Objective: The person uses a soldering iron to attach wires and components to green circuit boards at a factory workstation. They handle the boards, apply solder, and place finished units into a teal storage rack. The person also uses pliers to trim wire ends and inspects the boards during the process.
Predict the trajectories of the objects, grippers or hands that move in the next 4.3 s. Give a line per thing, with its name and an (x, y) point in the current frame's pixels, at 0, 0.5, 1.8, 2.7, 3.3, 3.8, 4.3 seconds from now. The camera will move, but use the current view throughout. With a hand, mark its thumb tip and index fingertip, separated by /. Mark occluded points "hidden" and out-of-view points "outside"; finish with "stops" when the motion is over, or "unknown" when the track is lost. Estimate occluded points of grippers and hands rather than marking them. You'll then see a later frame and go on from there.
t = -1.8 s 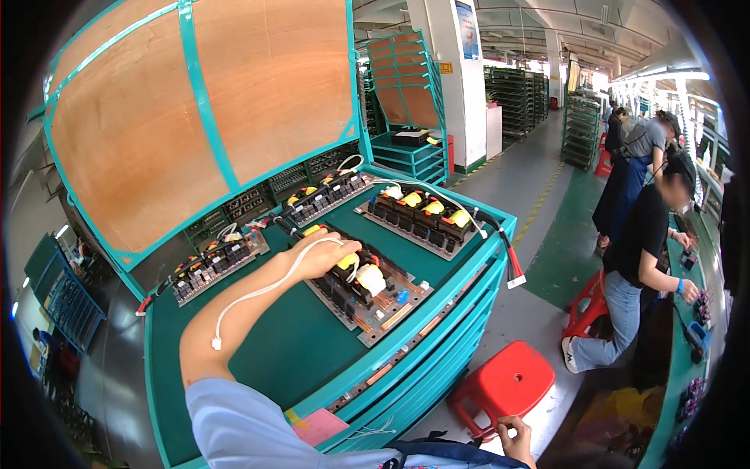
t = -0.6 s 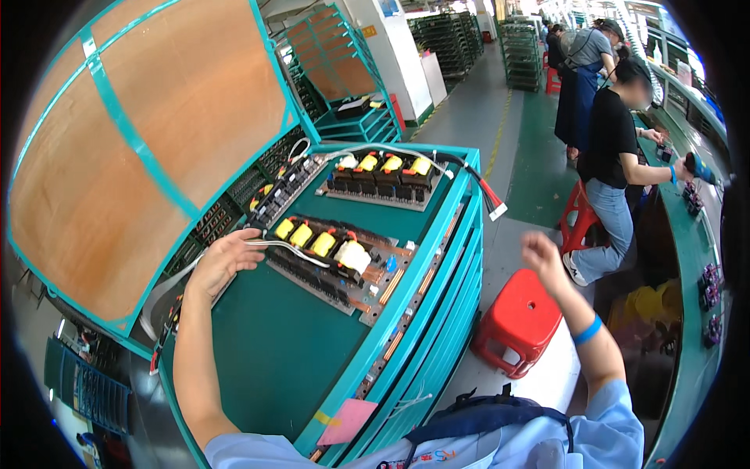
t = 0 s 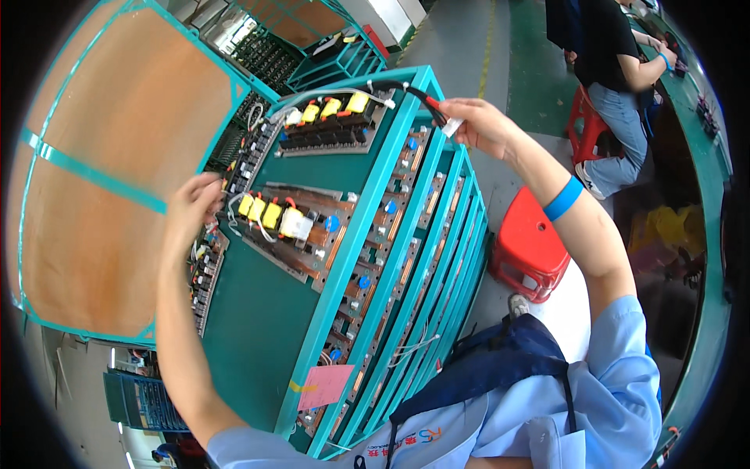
large green circuit board with yellow transformers: (285, 230) (285, 230) (285, 230) (290, 226) (291, 228) (293, 229) (291, 244)
left hand: (217, 183)/(218, 179) (328, 105)/(307, 121) (323, 113)/(304, 125) (256, 234)/(281, 194) (241, 201)/(237, 222) (284, 195)/(272, 213) (275, 213)/(260, 232)
right hand: (444, 106)/(436, 111) (444, 96)/(430, 96) (427, 146)/(414, 108) (430, 122)/(421, 106) (425, 130)/(417, 113) (429, 149)/(419, 133) (435, 151)/(426, 137)

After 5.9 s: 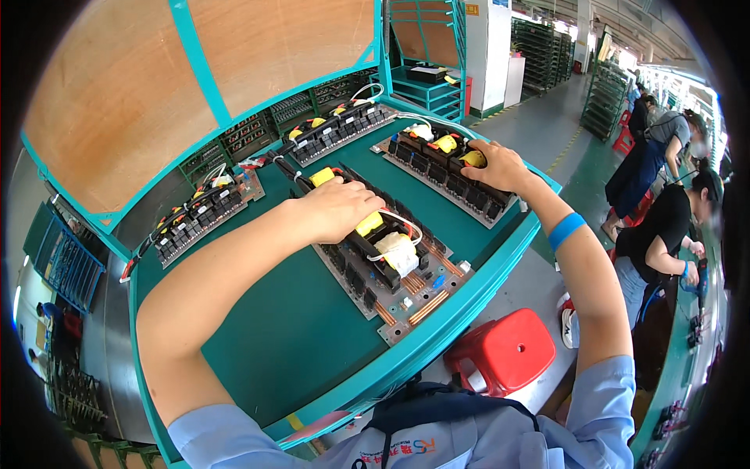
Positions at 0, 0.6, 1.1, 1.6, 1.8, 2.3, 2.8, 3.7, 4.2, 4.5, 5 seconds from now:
large green circuit board with yellow transformers: (369, 243) (369, 237) (304, 307) (293, 338) (292, 339) (255, 407) (202, 412) (167, 388) (380, 393) (599, 446) outside
large circuit board with yellow transformers: (445, 170) (451, 171) (451, 173) (448, 171) (447, 172) (359, 217) (309, 226) (383, 209) (516, 258) hidden hidden
left hand: (344, 220)/(377, 206) (325, 215)/(364, 194) (250, 313)/(269, 267) (289, 358)/(276, 306) (301, 355)/(281, 295) (261, 426)/(242, 365) (189, 441)/(159, 389) (159, 437)/(123, 365) (314, 424)/(305, 331) (585, 462)/(624, 407) outside
right hand: (465, 172)/(473, 144) (462, 172)/(471, 149) (461, 173)/(467, 150) (473, 183)/(473, 150) (476, 184)/(478, 145) (355, 203)/(379, 189) (337, 231)/(293, 204) (410, 203)/(379, 169) (574, 354)/(586, 333) outside/(542, 464) outside

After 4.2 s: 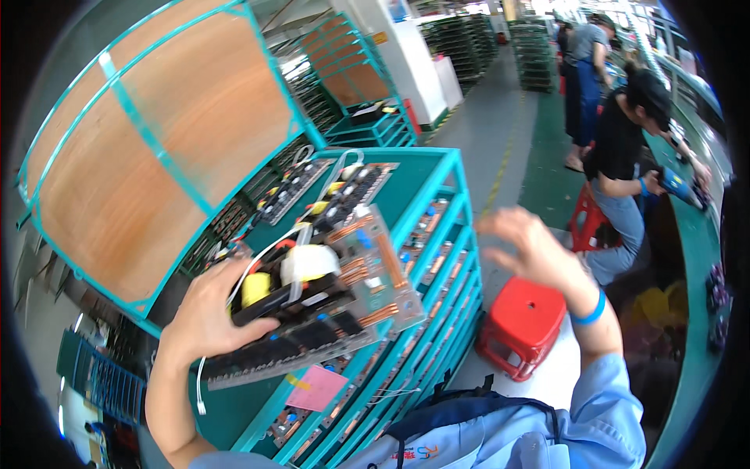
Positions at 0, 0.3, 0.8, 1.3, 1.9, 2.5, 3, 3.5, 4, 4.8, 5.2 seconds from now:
large green circuit board with yellow transformers: (307, 301) (638, 338) (681, 388) hidden hidden hidden hidden hidden hidden hidden hidden
left hand: (272, 327)/(253, 265) (550, 338)/(562, 268) (670, 382)/(688, 369) unknown
right hand: (491, 253)/(481, 229) (575, 406)/(578, 389) (605, 468)/(615, 463) (651, 453)/(647, 455) unknown

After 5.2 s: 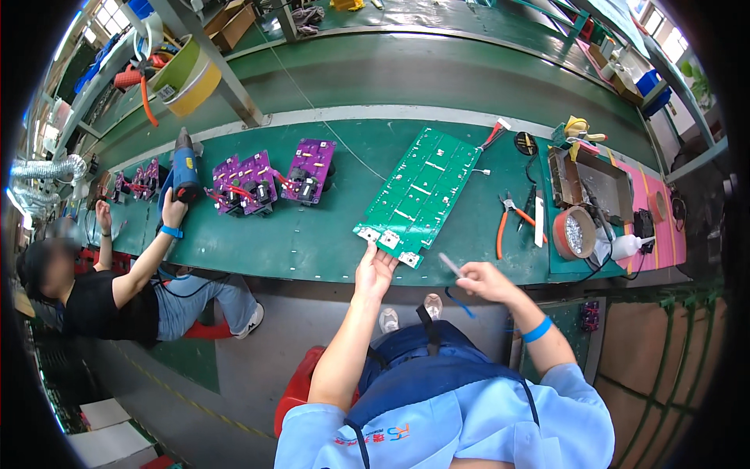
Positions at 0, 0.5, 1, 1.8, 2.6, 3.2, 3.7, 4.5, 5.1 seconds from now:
metal tweezers: (452, 266) (403, 270) (398, 269) (386, 267) (386, 256) (383, 258) (376, 253) (369, 253) (369, 264)
black-handled soldering iron: (595, 211) (595, 211) (595, 211) (595, 211) (616, 214) (548, 230) (457, 225) stops
left hand: (369, 241)/(381, 233) (373, 241)/(378, 232) (397, 256)/(404, 246) (379, 244)/(386, 244) (374, 245)/(386, 245) (377, 249)/(386, 254) (387, 250)/(397, 257) (388, 254)/(398, 253) (386, 257)/(392, 258)
right hand: (458, 283)/(459, 281) (400, 273)/(405, 276) (397, 274)/(395, 274) (551, 270)/(547, 264) (627, 240)/(619, 228) (544, 221)/(537, 217) (439, 227)/(436, 223) stops

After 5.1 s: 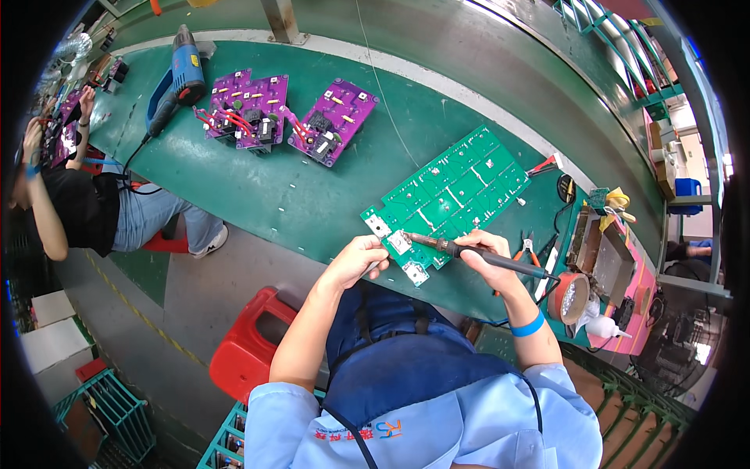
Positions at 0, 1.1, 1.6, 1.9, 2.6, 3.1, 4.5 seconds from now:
metal tweezers: (371, 267) (381, 253) hidden hidden hidden hidden hidden
black-handled soldering iron: (478, 254) (473, 257) (470, 261) (468, 268) (479, 248) (476, 256) (480, 268)
thin silver solder wire: (395, 129) (395, 129) (395, 129) (395, 129) (395, 129) (395, 129) (434, 153)
left hand: (386, 252)/(392, 254) (387, 253)/(392, 259) (387, 251)/(394, 255) (387, 252)/(392, 256) (390, 246)/(390, 258) (388, 245)/(390, 260) (427, 150)/(419, 151)

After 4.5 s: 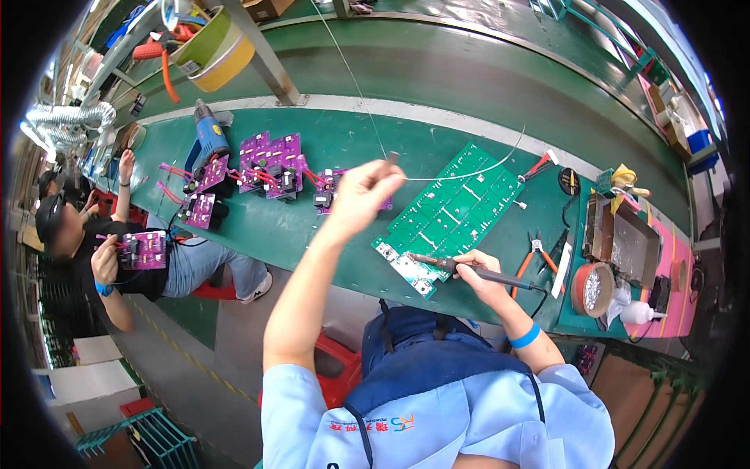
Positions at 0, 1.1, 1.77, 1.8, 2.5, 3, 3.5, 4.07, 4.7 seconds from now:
metal tweezers: hidden (385, 270) (401, 262) stops
thin silver solder wire: (408, 179) (299, 259) (307, 255) stops
left hand: (401, 178)/(398, 181) (389, 273)/(385, 273) (401, 267)/(396, 266) stops

